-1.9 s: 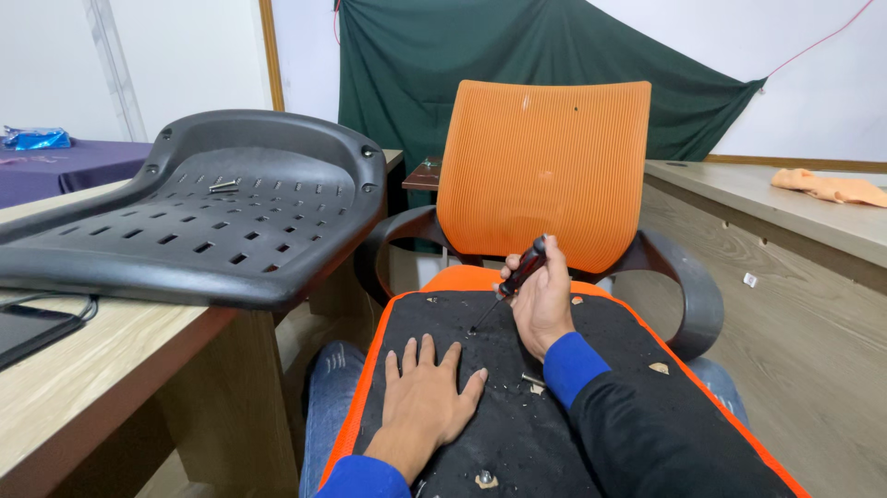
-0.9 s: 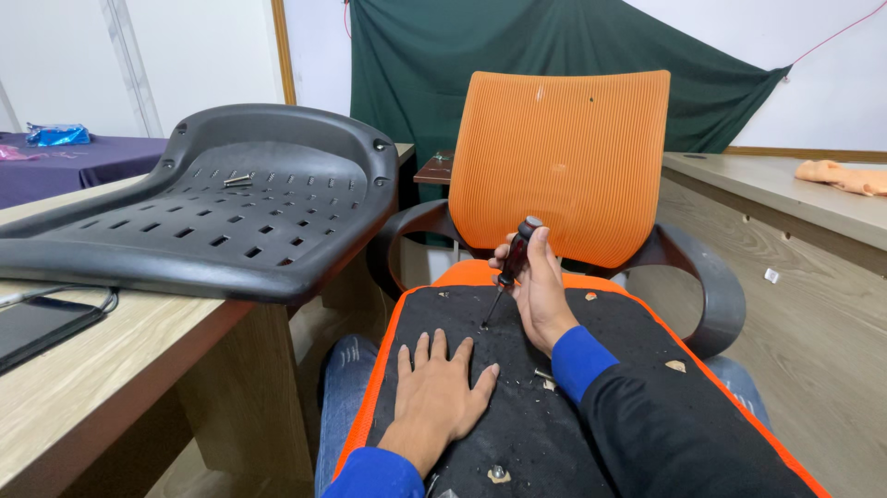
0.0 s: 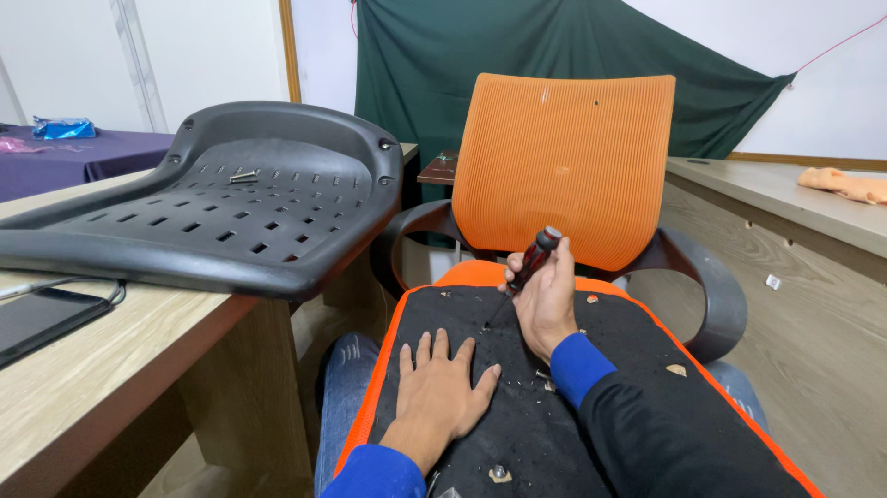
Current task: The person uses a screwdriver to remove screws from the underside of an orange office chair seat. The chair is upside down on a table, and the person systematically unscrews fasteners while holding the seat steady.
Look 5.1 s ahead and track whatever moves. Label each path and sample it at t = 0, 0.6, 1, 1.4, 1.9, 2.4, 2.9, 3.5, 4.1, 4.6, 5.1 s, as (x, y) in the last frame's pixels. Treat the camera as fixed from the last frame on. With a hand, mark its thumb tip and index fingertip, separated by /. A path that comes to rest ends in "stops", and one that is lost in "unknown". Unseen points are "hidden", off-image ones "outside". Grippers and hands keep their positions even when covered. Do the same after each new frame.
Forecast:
screwdriver with dark red handle: (523, 274) (516, 274) (521, 270) (514, 272) (515, 272) (519, 273) (525, 278) (520, 277) (527, 278) (535, 281) (547, 315)
right hand: (570, 239)/(528, 251) (559, 234)/(523, 249) (564, 234)/(522, 246) (559, 235)/(516, 245) (557, 233)/(515, 251) (568, 231)/(520, 250) (573, 236)/(528, 253) (570, 241)/(525, 256) (584, 239)/(531, 257) (599, 249)/(545, 260) (557, 258)/(539, 280)

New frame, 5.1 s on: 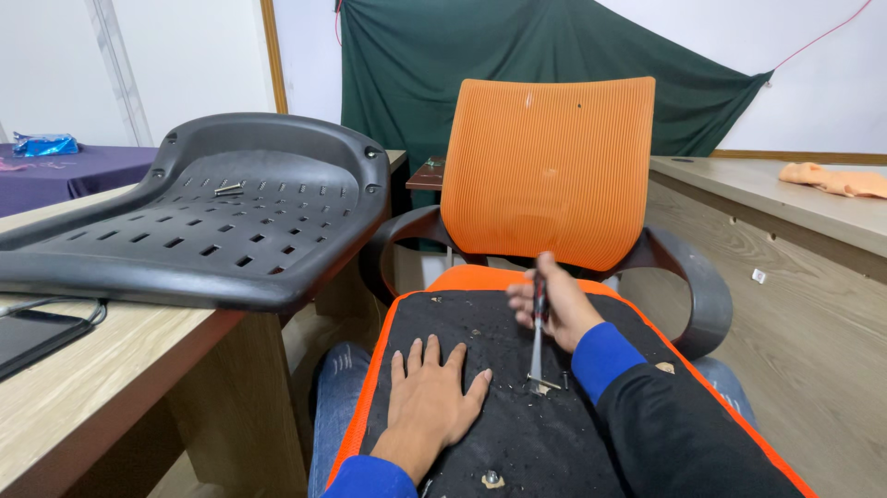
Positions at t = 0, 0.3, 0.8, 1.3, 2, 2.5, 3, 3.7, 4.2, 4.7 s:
screwdriver with dark red handle: (538, 315) (492, 328) hidden hidden hidden hidden (550, 374) stops
right hand: (546, 258)/(529, 281) (484, 343)/(492, 314) (474, 334)/(482, 327) (482, 336)/(489, 331) (476, 337)/(488, 330) (481, 338)/(485, 330) (479, 337)/(488, 330) (482, 338)/(490, 327) (481, 328)/(487, 317) (477, 336)/(475, 326)

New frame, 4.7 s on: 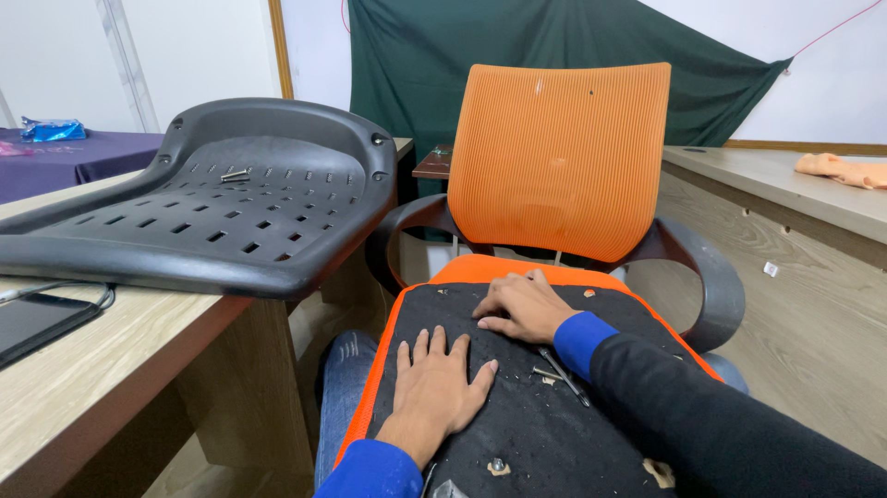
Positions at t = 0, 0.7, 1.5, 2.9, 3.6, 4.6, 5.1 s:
screwdriver with dark red handle: (552, 360) (552, 360) (538, 351) (551, 267) (438, 263) (434, 280) (422, 277)
left hand: (493, 366)/(460, 335) (492, 366)/(459, 336) (490, 367)/(458, 335) (403, 369)/(398, 352) stops
right hand: (484, 328)/(481, 318) (485, 321)/(494, 309) (514, 330)/(528, 320) (565, 229)/(538, 244) (441, 240)/(445, 224) (436, 257)/(443, 224) (411, 248)/(412, 239)

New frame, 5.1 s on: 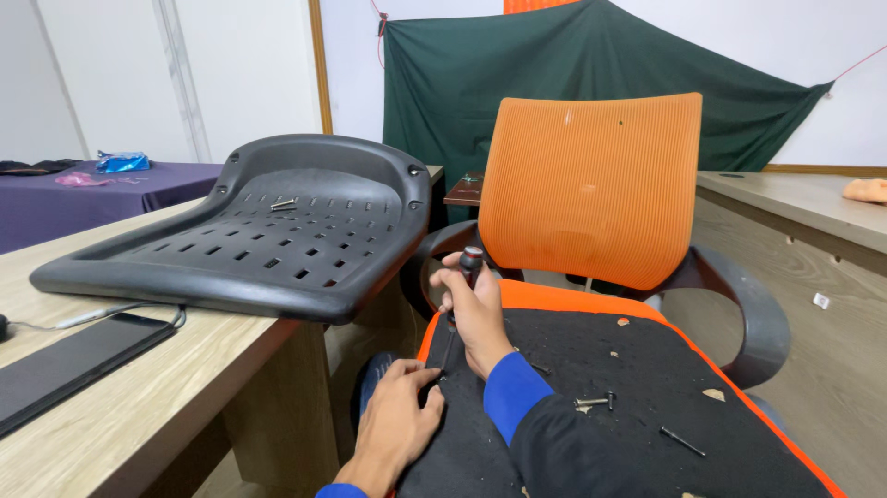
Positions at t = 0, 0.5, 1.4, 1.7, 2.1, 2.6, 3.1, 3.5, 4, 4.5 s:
left hand: (437, 389)/(434, 370) (445, 394)/(435, 369) (459, 399)/(436, 370) (459, 401)/(435, 370) (463, 402)/(439, 373) (461, 398)/(438, 365) (461, 397)/(439, 367) (461, 397)/(440, 367) (489, 414)/(461, 372) (492, 410)/(459, 382)
right hand: (446, 272)/(447, 263) (469, 263)/(459, 267) (466, 245)/(444, 266) (482, 246)/(452, 273) (467, 239)/(444, 270) (474, 262)/(458, 271) (474, 263)/(452, 271) (451, 269)/(448, 275) (442, 274)/(433, 277) (472, 261)/(457, 273)

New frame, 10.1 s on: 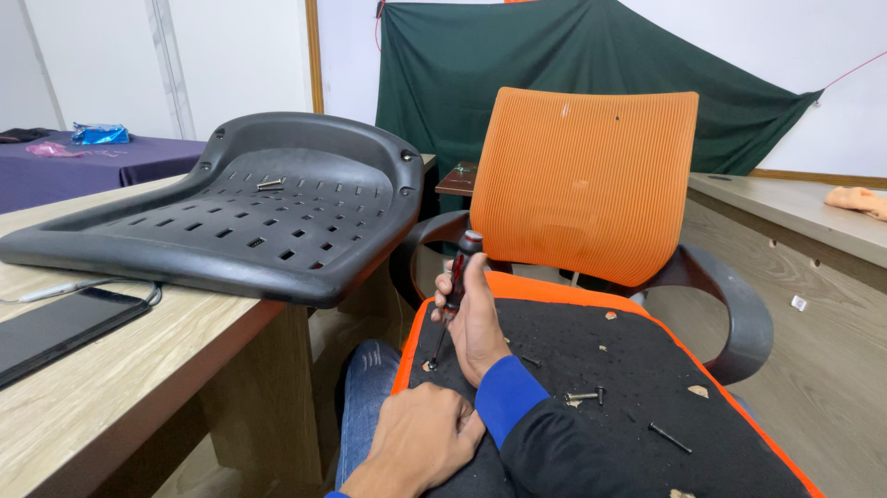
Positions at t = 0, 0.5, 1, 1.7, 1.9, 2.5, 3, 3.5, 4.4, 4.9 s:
left hand: (482, 416)/(460, 432) (484, 414)/(458, 431) (484, 415)/(460, 432) (483, 414)/(458, 432) (482, 415)/(459, 431) (483, 414)/(458, 432) (482, 416)/(458, 433) (482, 415)/(458, 431) (497, 434)/(483, 385) (497, 433)/(481, 387)

